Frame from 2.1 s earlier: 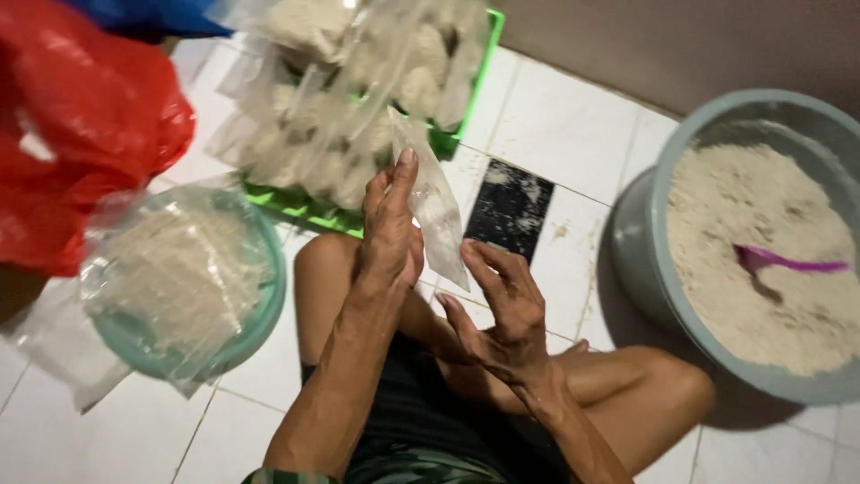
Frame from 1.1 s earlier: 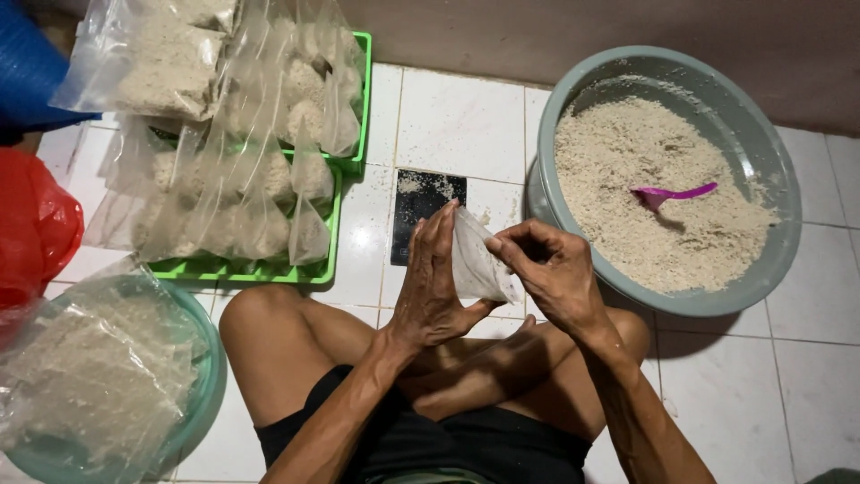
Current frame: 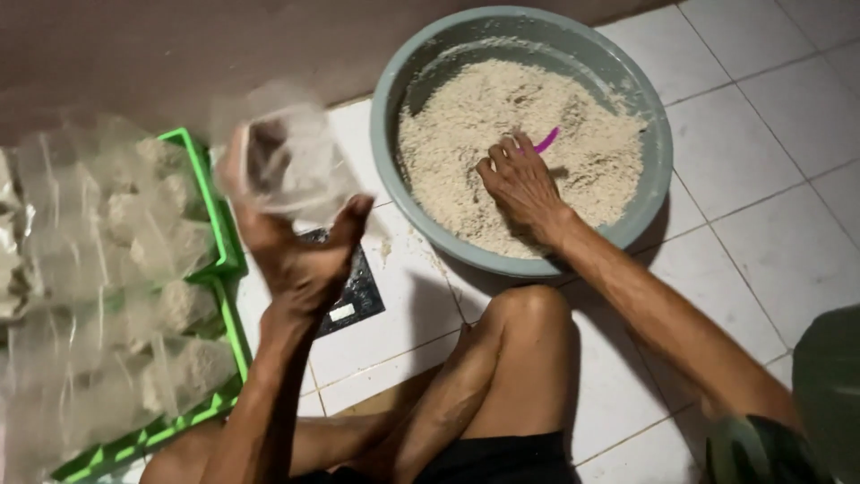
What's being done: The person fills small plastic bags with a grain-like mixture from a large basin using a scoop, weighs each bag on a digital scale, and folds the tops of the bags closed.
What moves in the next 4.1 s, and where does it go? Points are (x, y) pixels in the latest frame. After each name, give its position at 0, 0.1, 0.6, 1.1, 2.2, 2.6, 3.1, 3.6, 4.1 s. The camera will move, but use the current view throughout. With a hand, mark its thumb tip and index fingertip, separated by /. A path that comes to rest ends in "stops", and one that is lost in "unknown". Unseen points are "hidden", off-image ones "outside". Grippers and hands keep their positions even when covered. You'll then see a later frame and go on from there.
small clear plastic bag: (289, 159) (371, 115) (468, 126) (477, 158) (516, 144) (481, 137) (461, 127) stops
purple plastic scoop: (543, 144) (550, 135) (586, 174) (546, 235) (554, 133) (505, 122) (584, 135) (546, 171) (557, 101)
left hand: (365, 202)/(250, 134) (436, 160)/(335, 87) (494, 163)/(431, 98) (488, 178)/(438, 128) (517, 182)/(498, 107) (486, 165)/(455, 102) (474, 164)/(427, 102) (479, 164)/(425, 104) (480, 168)/(429, 109)
right hand: (501, 180)/(491, 169) (510, 163)/(511, 147) (620, 172)/(625, 168) (569, 230)/(585, 239) (582, 122)/(584, 130) (546, 119)/(549, 114) (613, 147)/(611, 141) (557, 179)/(552, 177) (595, 108)/(595, 107)

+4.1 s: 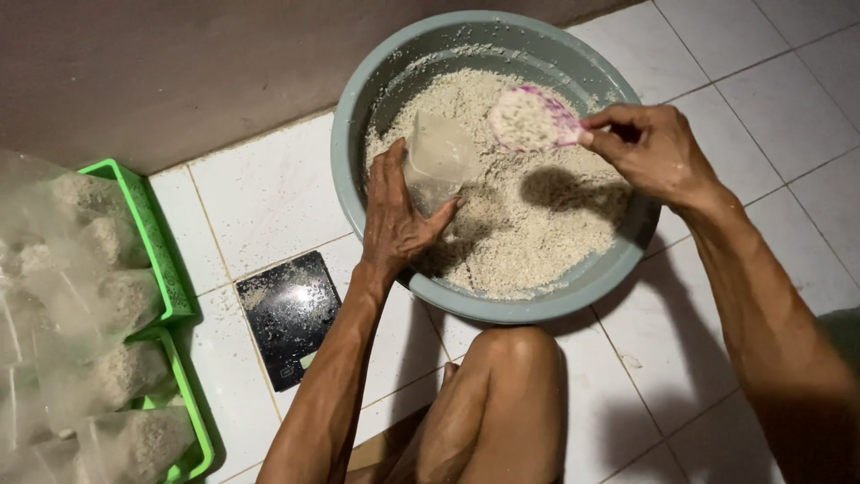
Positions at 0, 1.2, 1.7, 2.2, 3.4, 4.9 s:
small clear plastic bag: (439, 161) (427, 157) (429, 155) (432, 155) (424, 153) (426, 166)
purple plastic scoop: (540, 121) (571, 181) (534, 206) (539, 126) (552, 156) (449, 129)
right hand: (586, 136)/(584, 134) (600, 192)/(605, 200) (553, 220)/(549, 216) (587, 141)/(582, 136) (583, 172)/(586, 171) (485, 128)/(492, 133)

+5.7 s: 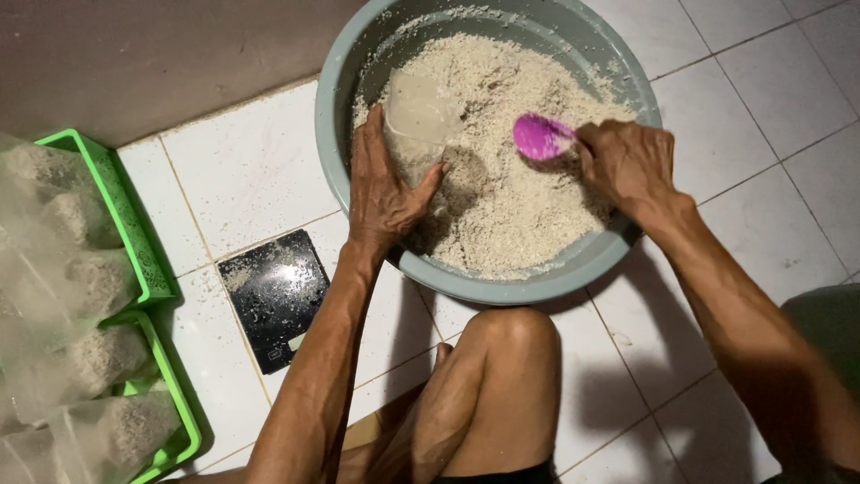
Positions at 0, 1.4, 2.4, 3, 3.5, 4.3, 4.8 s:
purple plastic scoop: (547, 137) (464, 74) (535, 182) (514, 191) (475, 61) (526, 139) (507, 190)
right hand: (587, 153)/(592, 152) (505, 77)/(505, 71) (577, 187)/(576, 186) (540, 195)/(540, 194) (522, 64)/(522, 57) (555, 141)/(583, 152) (519, 194)/(528, 178)

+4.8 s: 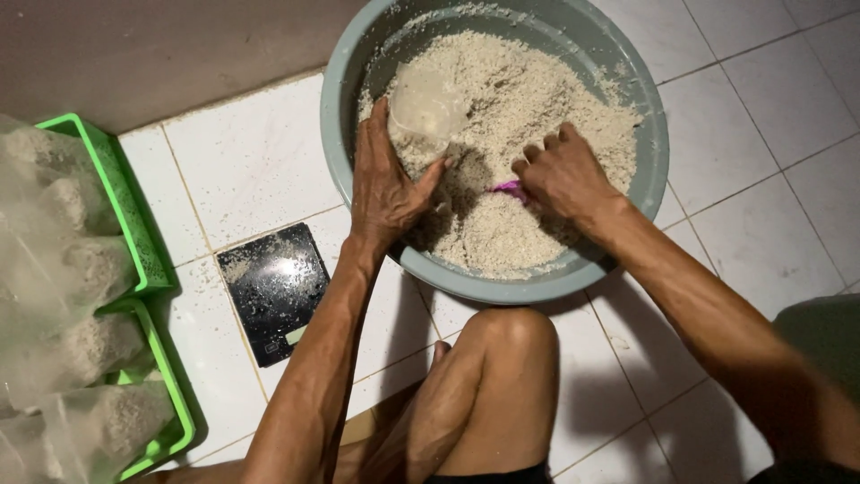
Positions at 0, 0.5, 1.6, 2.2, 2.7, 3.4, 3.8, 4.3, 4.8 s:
small clear plastic bag: (425, 117) (418, 119) (495, 163) (507, 162) (502, 154) (512, 133) (507, 167) (516, 151) (505, 177)
purple plastic scoop: (511, 190) (550, 190) stops
left hand: (449, 159)/(384, 96) (447, 155)/(376, 96) (359, 130)/(327, 117) (448, 147)/(404, 122) (544, 247)/(463, 141) (532, 209)/(432, 131) (441, 151)/(416, 114) (485, 166)/(428, 93) (524, 236)/(501, 169)
right hand: (523, 194)/(532, 179) (438, 114)/(446, 129) (539, 128)/(538, 138) (541, 136)/(542, 146) (549, 126)/(549, 144) (558, 112)/(561, 129) (544, 129)/(546, 148) (548, 129)/(559, 143) (540, 142)/(539, 101)

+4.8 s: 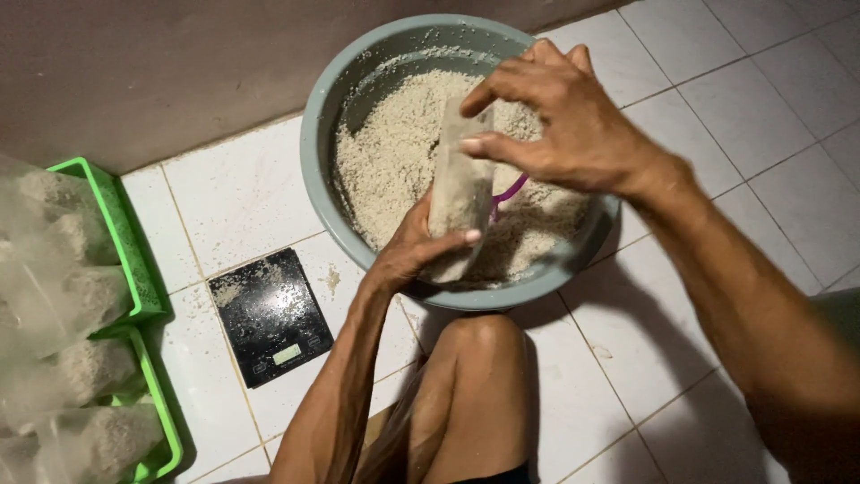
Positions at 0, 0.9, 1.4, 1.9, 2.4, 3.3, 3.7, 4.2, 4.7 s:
small clear plastic bag: (460, 188) (478, 155) (480, 152) (463, 149) (452, 146) (182, 282) (197, 310) (218, 298) (214, 295)
left hand: (473, 237)/(461, 183) (444, 160)/(393, 88) (487, 206)/(425, 133) (471, 211)/(425, 174) (465, 202)/(414, 169) (221, 315)/(165, 278) (157, 310)/(165, 309) (178, 309)/(182, 302) (190, 318)/(171, 292)
right hand: (472, 151)/(473, 118) (494, 138)/(511, 140) (496, 134)/(511, 139) (511, 122)/(540, 127) (502, 127)/(519, 78) (205, 253)/(211, 263) (226, 278)/(231, 281) (259, 274)/(257, 271) (248, 288)/(255, 269)

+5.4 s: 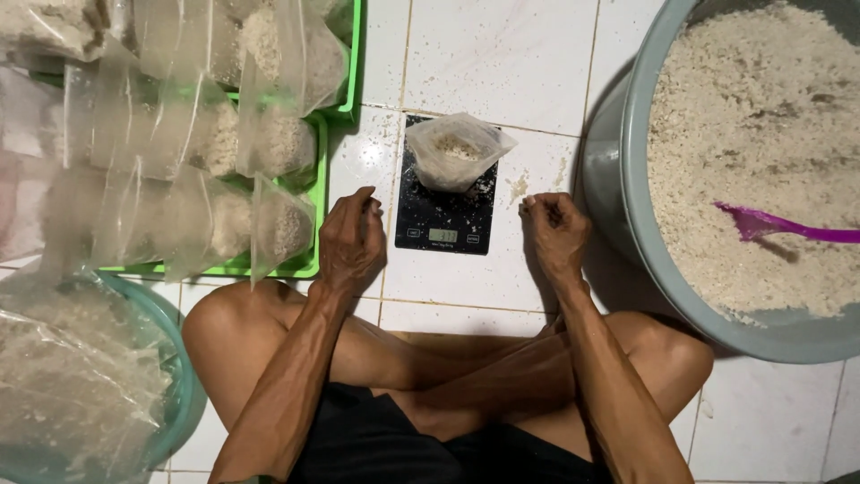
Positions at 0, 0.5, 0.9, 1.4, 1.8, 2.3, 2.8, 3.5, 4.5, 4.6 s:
small clear plastic bag: (456, 152) (456, 152) (456, 152) (560, 176) (733, 147) (681, 151) (690, 152) (680, 145) (644, 145) (637, 148)
left hand: (371, 208)/(374, 192) (375, 198)/(380, 189) (381, 200)/(385, 185) (569, 260)/(516, 131) (687, 229)/(693, 143) (613, 143)/(692, 105) (635, 144)/(676, 108) (617, 145)/(665, 100) (647, 193)/(620, 162) (639, 196)/(607, 166)
right hand: (531, 197)/(532, 203) (540, 192)/(530, 185) (464, 160)/(481, 149) (615, 186)/(624, 188) (851, 218)/(833, 215) (737, 253)/(730, 254) (730, 256)/(721, 262) (721, 252)/(713, 257) (723, 263)/(841, 180) outside

